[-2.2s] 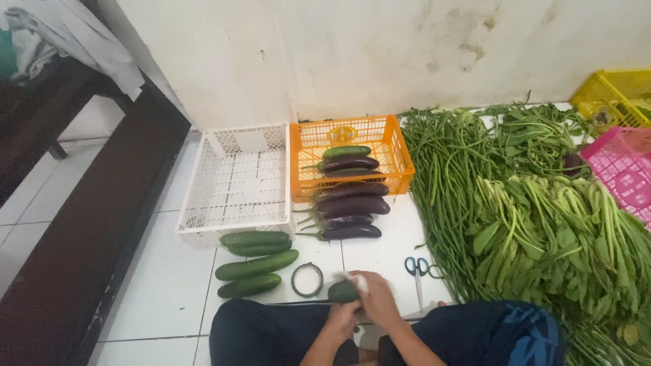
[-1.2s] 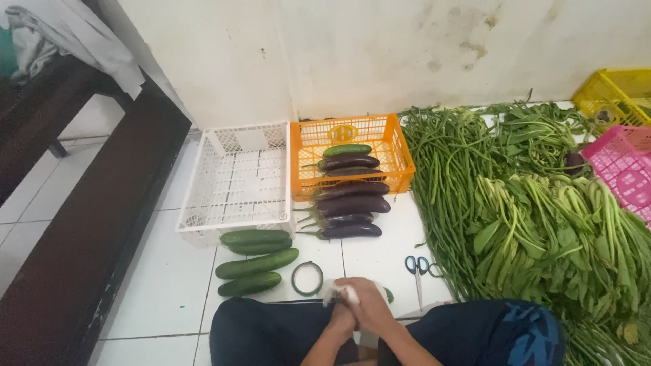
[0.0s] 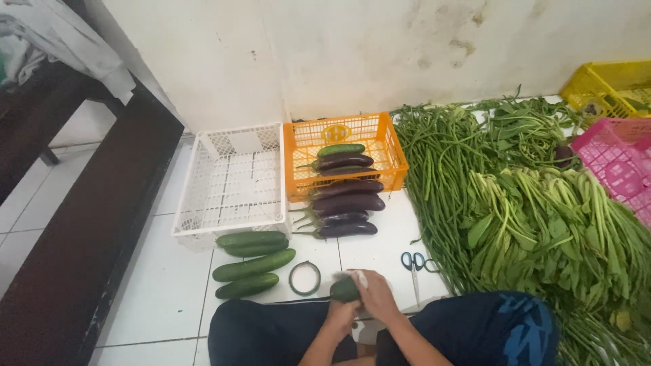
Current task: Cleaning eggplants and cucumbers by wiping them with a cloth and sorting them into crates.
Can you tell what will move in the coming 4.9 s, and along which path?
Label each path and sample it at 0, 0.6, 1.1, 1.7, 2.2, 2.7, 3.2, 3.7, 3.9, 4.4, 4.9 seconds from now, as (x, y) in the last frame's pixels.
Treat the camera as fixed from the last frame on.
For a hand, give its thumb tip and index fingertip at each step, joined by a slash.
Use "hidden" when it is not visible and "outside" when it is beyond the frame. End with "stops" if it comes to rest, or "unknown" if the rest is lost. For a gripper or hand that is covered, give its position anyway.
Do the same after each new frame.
dark green cucumber: (348, 290) (357, 294) (355, 295) (345, 286) (361, 291) (343, 284) (342, 284) (341, 287) (351, 276) (356, 280) (359, 285)
white wiping cloth: (359, 280) (350, 286) (351, 285) (361, 277) (352, 291) (359, 275) (354, 270) (346, 277) (333, 280) (342, 284) (346, 285)
left hand: (360, 298)/(362, 288) (360, 300)/(363, 291) (360, 301)/(363, 293) (361, 296)/(360, 291) (359, 292)/(358, 285) (356, 295)/(355, 284) (339, 290)/(345, 278) (345, 291)/(349, 278) (345, 293)/(350, 280) (352, 293)/(354, 280) (358, 294)/(359, 282)
right hand: (353, 275)/(349, 273) (345, 284)/(342, 283) (347, 282)/(347, 282) (354, 273)/(353, 271) (346, 295)/(339, 289) (357, 277)/(351, 267) (353, 286)/(346, 264) (343, 295)/(338, 273) (335, 306)/(321, 292) stops

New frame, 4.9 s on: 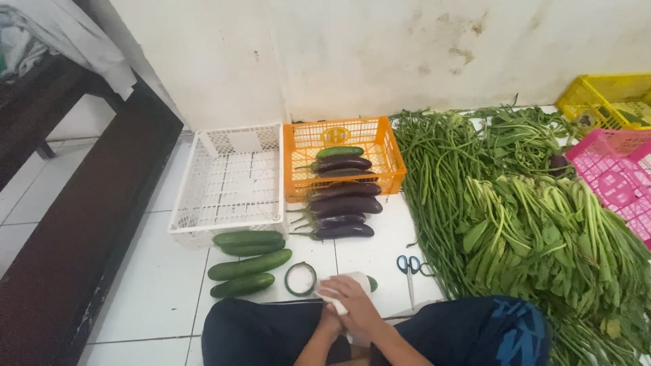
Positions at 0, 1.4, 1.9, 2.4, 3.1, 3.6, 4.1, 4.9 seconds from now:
dark green cucumber: (354, 289) (340, 294) (341, 290) (341, 289) (354, 290) (357, 288) (338, 288) (351, 292)
white wiping cloth: (341, 289) (346, 284) (345, 287) (345, 286) (345, 291) (342, 282) (352, 282) (342, 292)
right hand: (327, 306)/(320, 293) (339, 289)/(336, 272) (336, 296)/(334, 278) (336, 295)/(335, 278) (334, 305)/(324, 285) (335, 303)/(326, 282) (344, 289)/(337, 271) (335, 295)/(326, 283)

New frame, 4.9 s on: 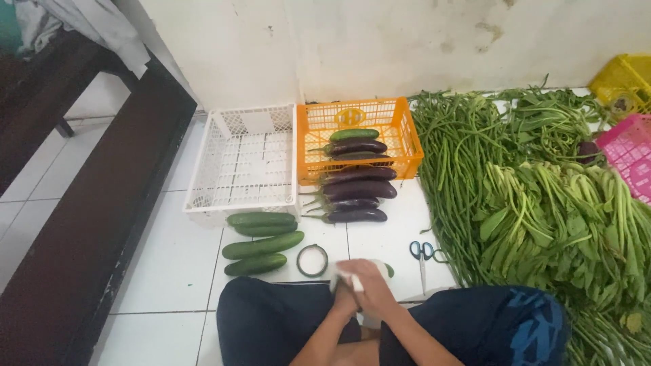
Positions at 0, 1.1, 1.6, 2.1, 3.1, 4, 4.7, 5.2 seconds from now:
dark green cucumber: (364, 277) (352, 272) (347, 271) (351, 264) (347, 265) (346, 267) (354, 268) (348, 267)
white wiping cloth: (355, 277) (362, 266) (359, 266) (375, 261) (365, 260) (355, 259) (352, 270) (361, 263)
left hand: (372, 280)/(369, 277) (368, 279)/(364, 272) (360, 272)/(355, 262) (362, 276)/(358, 267) (359, 276)/(357, 266) (356, 279)/(350, 264) (358, 278)/(356, 267) (359, 279)/(358, 271)
right hand: (348, 279)/(339, 267) (355, 271)/(348, 254) (355, 271)/(350, 254) (371, 260)/(365, 251) (378, 278)/(361, 249) (355, 275)/(350, 250) (352, 281)/(339, 264) (360, 269)/(352, 250)

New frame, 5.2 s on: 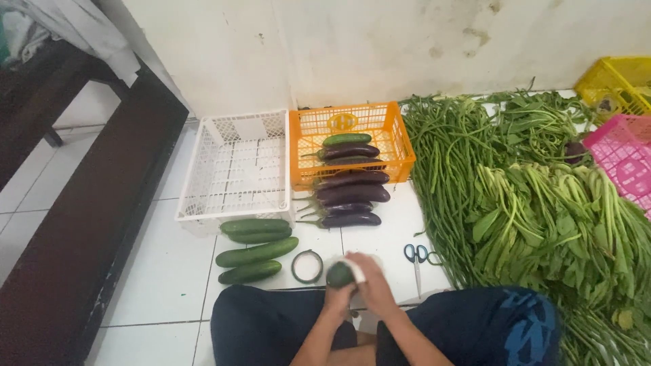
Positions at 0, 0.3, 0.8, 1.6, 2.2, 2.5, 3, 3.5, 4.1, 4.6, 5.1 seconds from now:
dark green cucumber: (343, 273) (358, 274) (358, 273) (340, 271) (342, 269) (341, 269) (340, 276) (365, 285) (362, 282) stops
white wiping cloth: (355, 268) (341, 277) (340, 275) (360, 266) (364, 267) (367, 266) (356, 270) (349, 275) (348, 282) (346, 282) (350, 278)
right hand: (354, 275)/(347, 256) (340, 303)/(324, 278) (341, 291)/(329, 271) (360, 274)/(354, 254) (367, 265)/(357, 256) (361, 267)/(358, 256) (355, 279)/(347, 260) (337, 298)/(327, 282) (331, 299)/(321, 287) (333, 292)/(326, 277) (336, 291)/(328, 277)

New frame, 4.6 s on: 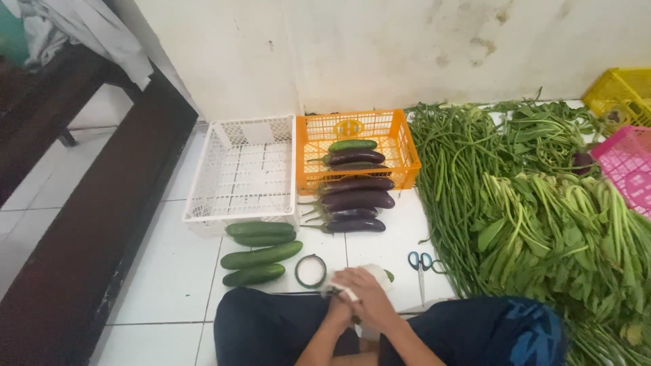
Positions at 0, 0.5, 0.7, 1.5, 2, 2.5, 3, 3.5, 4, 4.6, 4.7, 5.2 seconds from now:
dark green cucumber: (363, 284) (366, 282) (350, 273) (350, 280) (352, 280) (346, 281) (354, 277) (356, 275) (349, 273) (346, 280) stops
white wiping cloth: (352, 285) (356, 281) (377, 264) (363, 274) (366, 273) (360, 276) (370, 263) (371, 263) (366, 260) (361, 275) (355, 277) (355, 276)
right hand: (340, 295)/(332, 279) (342, 294)/(334, 279) (374, 264)/(373, 255) (359, 276)/(353, 263) (362, 272)/(357, 265) (355, 283)/(348, 267) (371, 275)/(367, 262) (374, 270)/(369, 258) (367, 266)/(365, 255) (353, 282)/(346, 265) (350, 289)/(339, 272) (350, 287)/(342, 269)

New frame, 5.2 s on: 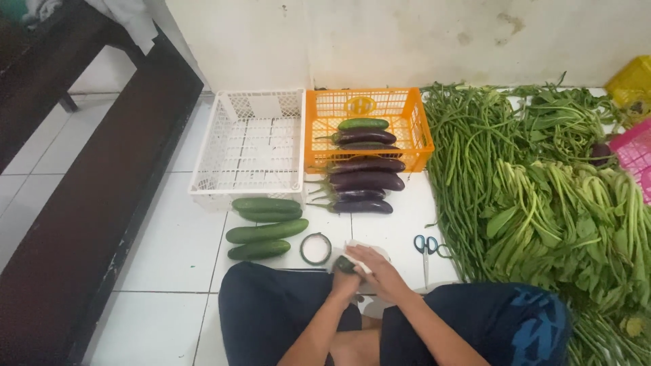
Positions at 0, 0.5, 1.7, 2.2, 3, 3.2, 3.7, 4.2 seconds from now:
dark green cucumber: (350, 264) (353, 262) (351, 256) (353, 257) (348, 256) (346, 261) (367, 260) (368, 264)
white wiping cloth: (360, 259) (359, 259) (363, 245) (370, 245) (367, 248) (355, 251) (352, 254) (351, 261)
right hand: (355, 269)/(347, 252) (354, 268)/(346, 251) (367, 254)/(365, 241) (372, 255)/(369, 245) (367, 254)/(365, 241) (353, 270)/(346, 252) (348, 278)/(337, 260) (346, 288)/(332, 269)

